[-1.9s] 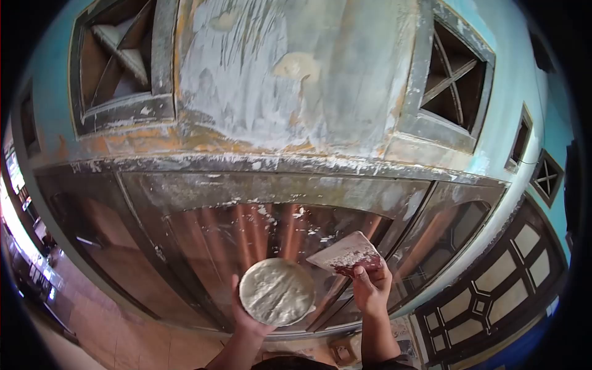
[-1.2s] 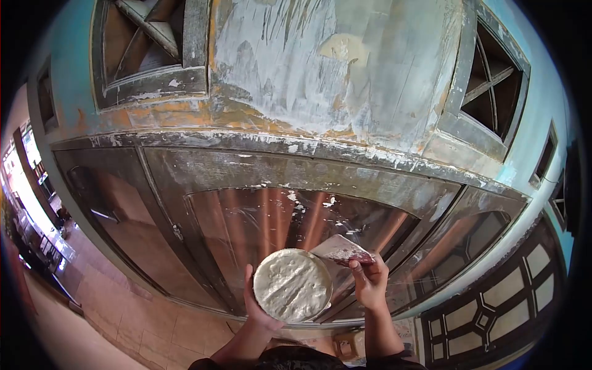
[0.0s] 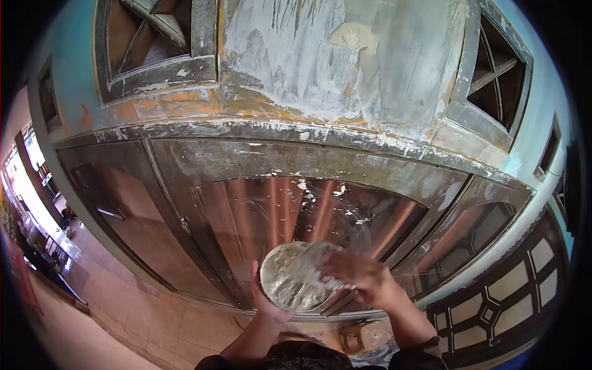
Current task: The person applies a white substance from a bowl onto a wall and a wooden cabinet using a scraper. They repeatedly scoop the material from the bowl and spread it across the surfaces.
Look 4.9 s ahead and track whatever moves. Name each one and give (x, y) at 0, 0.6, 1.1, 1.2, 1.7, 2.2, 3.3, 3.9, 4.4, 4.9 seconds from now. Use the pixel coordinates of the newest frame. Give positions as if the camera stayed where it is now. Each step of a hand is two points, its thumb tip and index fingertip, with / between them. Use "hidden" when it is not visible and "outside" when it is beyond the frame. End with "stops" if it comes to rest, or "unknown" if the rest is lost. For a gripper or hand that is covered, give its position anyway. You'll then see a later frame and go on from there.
round bowl of white putty: (295, 277) (290, 273) (290, 272) (289, 273) (292, 272) (283, 275) (269, 275) (252, 271) (255, 269) (257, 267)
red putty scraper: (319, 265) (312, 284) (315, 281) (316, 280) (333, 224) (328, 193) outside outside outside outside
left hand: (253, 262)/(289, 250) (247, 260)/(285, 248) (247, 258)/(288, 247) (245, 258)/(287, 246) (246, 258)/(287, 245) (238, 263)/(276, 248) (225, 269)/(259, 251) (209, 265)/(250, 246) unknown
right hand: (340, 288)/(333, 269) (332, 304)/(311, 292) (336, 299)/(315, 288) (335, 297)/(314, 286) (358, 221)/(349, 212) (346, 212)/(342, 185) outside outside outside (233, 13)/outside

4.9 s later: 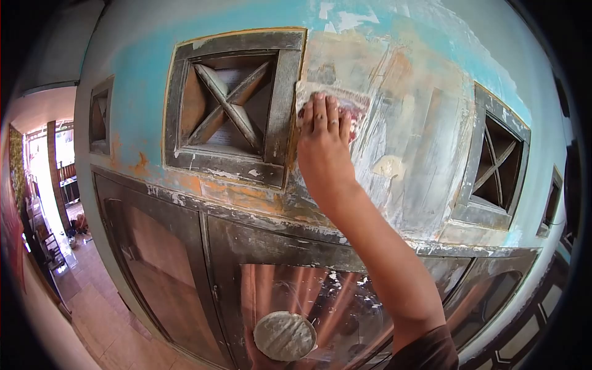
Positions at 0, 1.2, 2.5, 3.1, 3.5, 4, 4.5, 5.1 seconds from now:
round bowl of white putty: (284, 336) (283, 340) (281, 345) (289, 347) (290, 345) (293, 351) (328, 352) (351, 349)
red putty scraper: (333, 109) (320, 166) (342, 44) (323, 202) (335, 142) (308, 291) (368, 317) (381, 324)
left hand: (248, 326)/(281, 316) (248, 331)/(279, 322) (241, 337)/(274, 328) (251, 336)/(277, 328) (250, 335)/(287, 327) (256, 339)/(290, 331) (288, 337)/(324, 330) (313, 336)/(346, 328)
right hand: (304, 134)/(313, 100) (302, 196)/(301, 162) (331, 62)/(331, 30) (314, 237)/(309, 202) (317, 171)/(314, 134) (325, 320)/(316, 292) (376, 328)/(375, 322) (391, 334)/(389, 327)

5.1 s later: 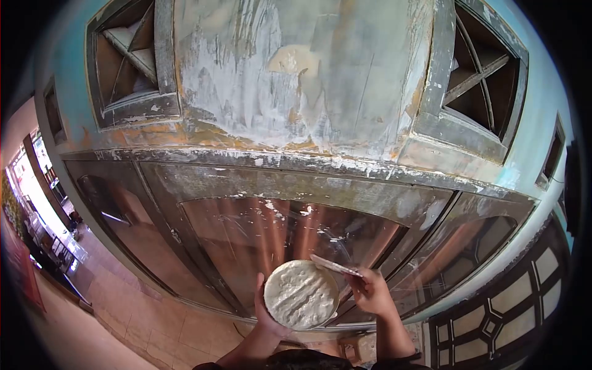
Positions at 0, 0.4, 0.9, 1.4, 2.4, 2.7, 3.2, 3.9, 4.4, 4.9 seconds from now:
round bowl of white putty: (301, 295) (309, 297) (311, 288) (311, 289) (300, 282) (302, 283) (306, 286) (269, 282) (222, 270) (196, 271)
red putty scraper: (337, 266) (358, 266) (339, 298) (333, 300) (325, 287) (324, 289) (343, 257) (300, 257) (213, 101) (191, 60)
left hand: (258, 278)/(293, 269) (268, 281)/(305, 272) (270, 274)/(306, 265) (270, 275)/(309, 266) (258, 270)/(298, 256) unknown
right hand: (350, 279)/(345, 271) (373, 285)/(369, 277) (359, 316)/(342, 305) (352, 315)/(336, 304) (343, 304)/(324, 294) (343, 305)/(324, 297) (361, 264)/(358, 252) (321, 276)/(306, 259) (204, 163)/(185, 110) (177, 102)/(167, 67)

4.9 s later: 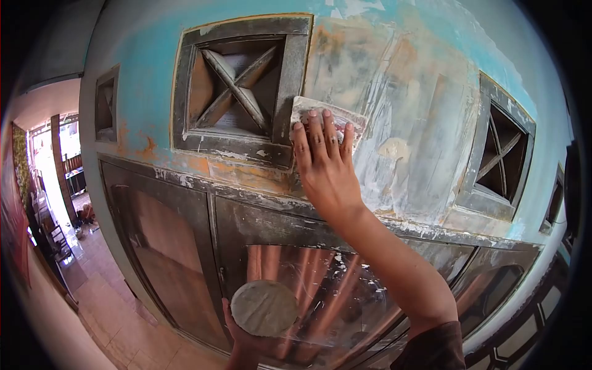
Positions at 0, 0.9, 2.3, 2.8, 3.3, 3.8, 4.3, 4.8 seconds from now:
round bowl of white putty: (265, 309) (267, 308) (271, 310) (271, 312) (272, 315) (274, 318) (280, 315) (306, 328)
red putty scraper: (327, 127) (333, 130) (325, 179) (316, 214) (307, 232) (311, 229) (300, 250) (357, 296)
left hand: (224, 300)/(258, 286) (229, 299)/(259, 288) (234, 301)/(264, 292) (236, 303)/(266, 294) (235, 305)/(267, 295) (238, 305)/(270, 298) (242, 305)/(273, 296) (263, 311)/(300, 304)
right hand: (305, 158)/(304, 124) (317, 167)/(312, 128) (308, 218)/(304, 180) (301, 253)/(293, 217) (291, 265)/(284, 233) (292, 261)/(287, 230) (306, 282)/(295, 252) (365, 310)/(368, 301)

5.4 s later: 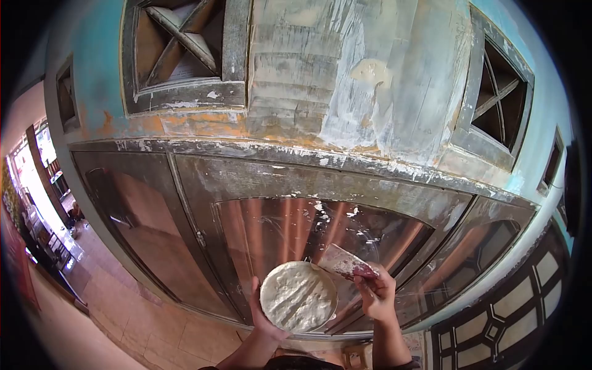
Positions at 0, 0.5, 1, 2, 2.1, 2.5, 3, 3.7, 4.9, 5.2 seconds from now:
round bowl of white putty: (299, 297) (295, 297) (296, 296) (298, 295) (299, 295) (296, 292) (294, 293) (298, 292) (324, 296) (341, 298)
red putty scraper: (347, 264) (340, 279) (357, 264) (375, 270) (342, 290) (313, 302) (312, 304) (312, 301) (381, 264) (388, 277)
right hand: (356, 280)/(359, 266) (354, 286)/(345, 278) (366, 279)/(367, 268) (380, 287)/(378, 273) (358, 308)/(346, 296) (331, 325)/(314, 310) (330, 321)/(311, 312) (327, 320)/(309, 307) (395, 275)/(391, 256) (404, 280)/(400, 265)

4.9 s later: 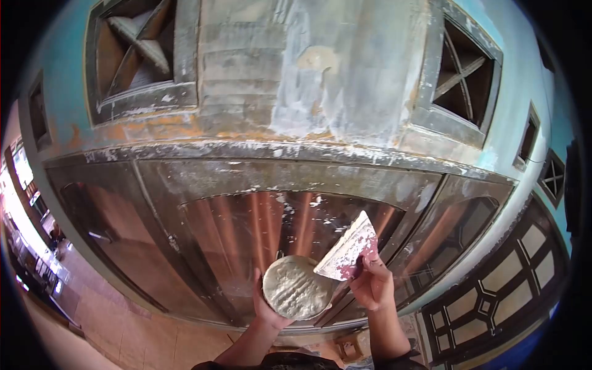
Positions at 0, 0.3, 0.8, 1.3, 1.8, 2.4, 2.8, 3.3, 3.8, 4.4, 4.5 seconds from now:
round bowl of white putty: (298, 288) (316, 289) (326, 283) (335, 277) (344, 272) (354, 272) (351, 274) stops
red putty scraper: (350, 251) (359, 263) (444, 213) (468, 176) (484, 171) (446, 157) (449, 167) (447, 172) (453, 170) (455, 153) (449, 160)
left hand: (255, 271)/(293, 262) (276, 268)/(311, 260) unknown
right hand: (365, 260)/(360, 242) (376, 265)/(370, 250) (456, 225)/(453, 210) (458, 192)/(467, 178) (476, 190)/(483, 172) (438, 178)/(442, 158) (437, 188)/(446, 170) (439, 192)/(443, 174) (443, 191)/(450, 172) (449, 179)/(453, 154) (442, 185)/(443, 161)

